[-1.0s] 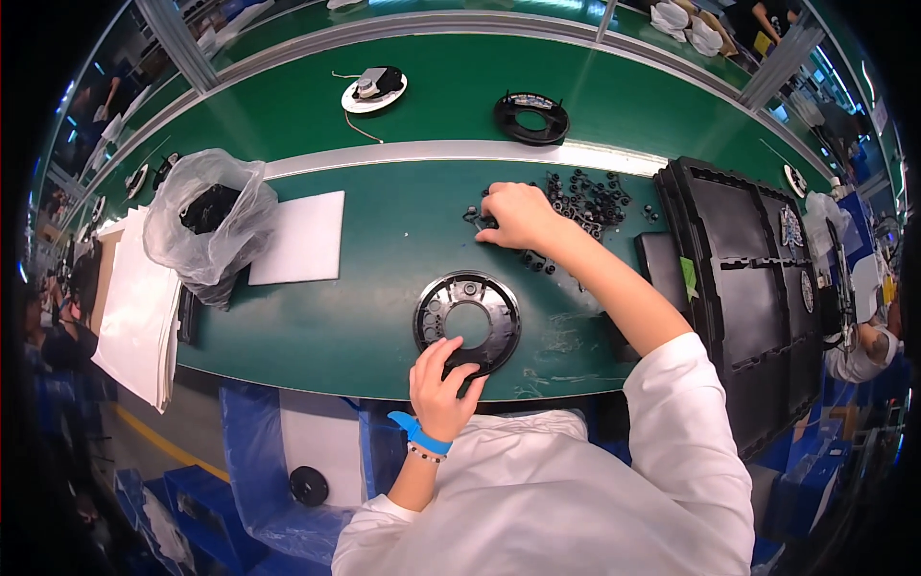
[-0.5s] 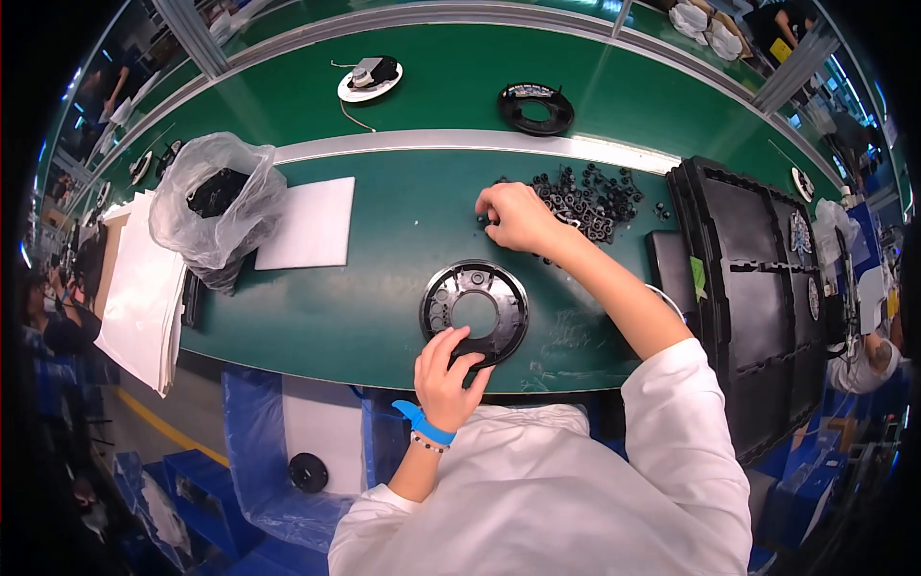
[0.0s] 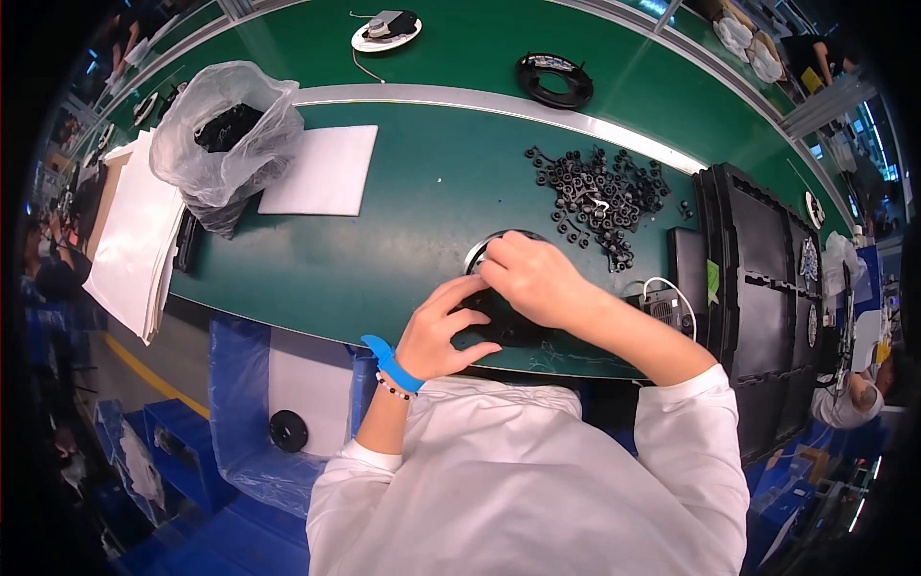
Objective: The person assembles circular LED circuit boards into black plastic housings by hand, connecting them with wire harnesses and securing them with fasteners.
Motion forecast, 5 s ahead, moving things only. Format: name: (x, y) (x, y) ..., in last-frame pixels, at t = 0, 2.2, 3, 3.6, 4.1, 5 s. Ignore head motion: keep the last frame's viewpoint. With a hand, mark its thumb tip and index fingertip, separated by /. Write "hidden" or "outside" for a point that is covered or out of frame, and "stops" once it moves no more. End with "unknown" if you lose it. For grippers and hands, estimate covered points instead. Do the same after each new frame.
left hand: (493, 346)/(480, 325) (467, 302)/(462, 294) (463, 305)/(454, 289) (494, 284)/(497, 252) (455, 283)/(452, 265) (472, 295)/(470, 270)
right hand: (497, 279)/(496, 272) (519, 281)/(506, 278) (521, 264)/(514, 265) (503, 306)/(504, 270) (503, 272)/(507, 241) (508, 268)/(499, 246)

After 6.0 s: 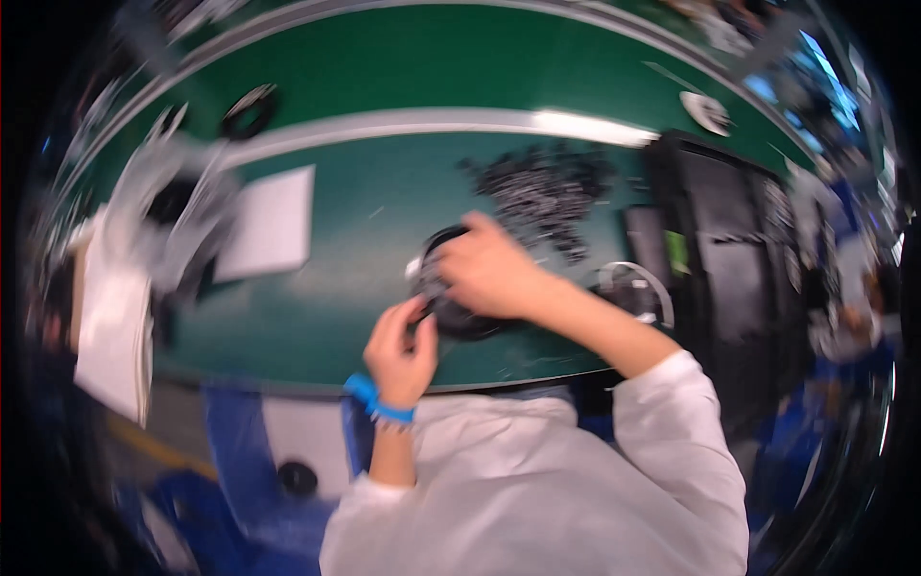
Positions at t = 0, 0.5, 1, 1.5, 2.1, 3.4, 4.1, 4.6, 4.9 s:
curved blue circuit board: (775, 255) (777, 252) (778, 251) (746, 167) (436, 248) (414, 290) (416, 277) stops
left hand: (423, 323)/(417, 302) (386, 325)/(376, 306) (374, 325)/(361, 313) (398, 328)/(387, 307) (426, 320)/(409, 299) stops
right hand: (454, 297)/(448, 278) (786, 243)/(786, 240) (772, 261)/(775, 257) (748, 180)/(747, 168) (463, 240)/(451, 232) (425, 265)/(413, 265) (451, 271)/(437, 258) (451, 274)/(439, 263) (457, 267)/(442, 258)

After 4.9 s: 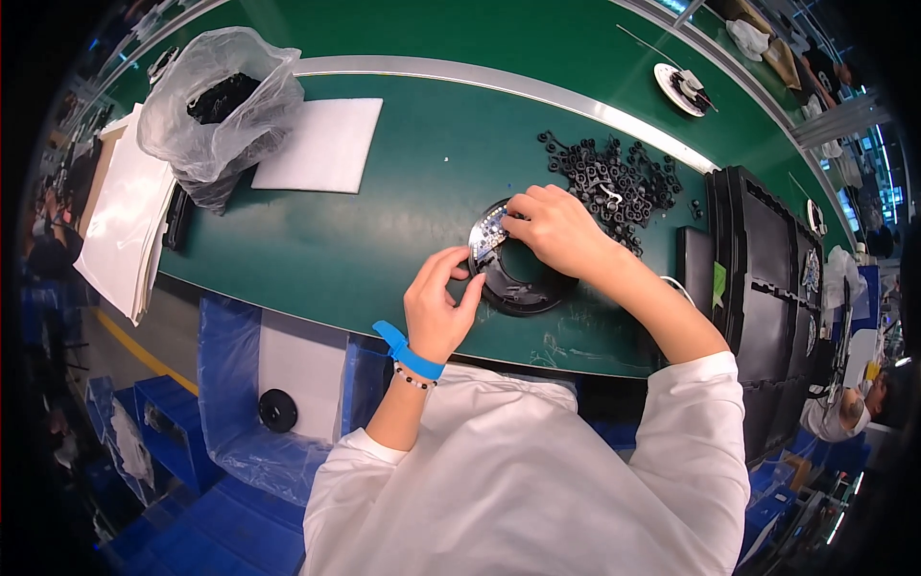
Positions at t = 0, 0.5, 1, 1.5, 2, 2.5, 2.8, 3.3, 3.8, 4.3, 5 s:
black ring housing: (524, 258) (524, 258) (524, 258) (526, 256) (545, 88) (513, 27) (424, 33) stops
curved blue circuit board: (491, 233) (497, 231) (498, 236) (510, 225) (523, 57) (477, 33) (455, 23) (426, 12) stops
black ring housing: (278, 410) (278, 410) (278, 410) (278, 410) (278, 410) (278, 410) (278, 410) (281, 411) (284, 402) (288, 388) (555, 276)
left hand: (477, 277)/(468, 250) (475, 275)/(466, 249) (475, 274)/(467, 250) (474, 273)/(465, 251) (462, 298)/(457, 277) (298, 389)/(289, 388) (315, 411)/(298, 413) (315, 362)/(311, 348) (325, 340)/(314, 325) (293, 369)/(280, 366) (476, 321)/(460, 263)
right hand: (522, 236)/(510, 223) (526, 259)/(507, 224) (525, 257)/(508, 225) (536, 324)/(519, 291) (542, 127)/(536, 114) (528, 43)/(526, 31) (440, 329)/(397, 246) (426, 332)/(375, 292) (399, 326)/(357, 292) (381, 348)/(341, 300) (563, 297)/(547, 264)

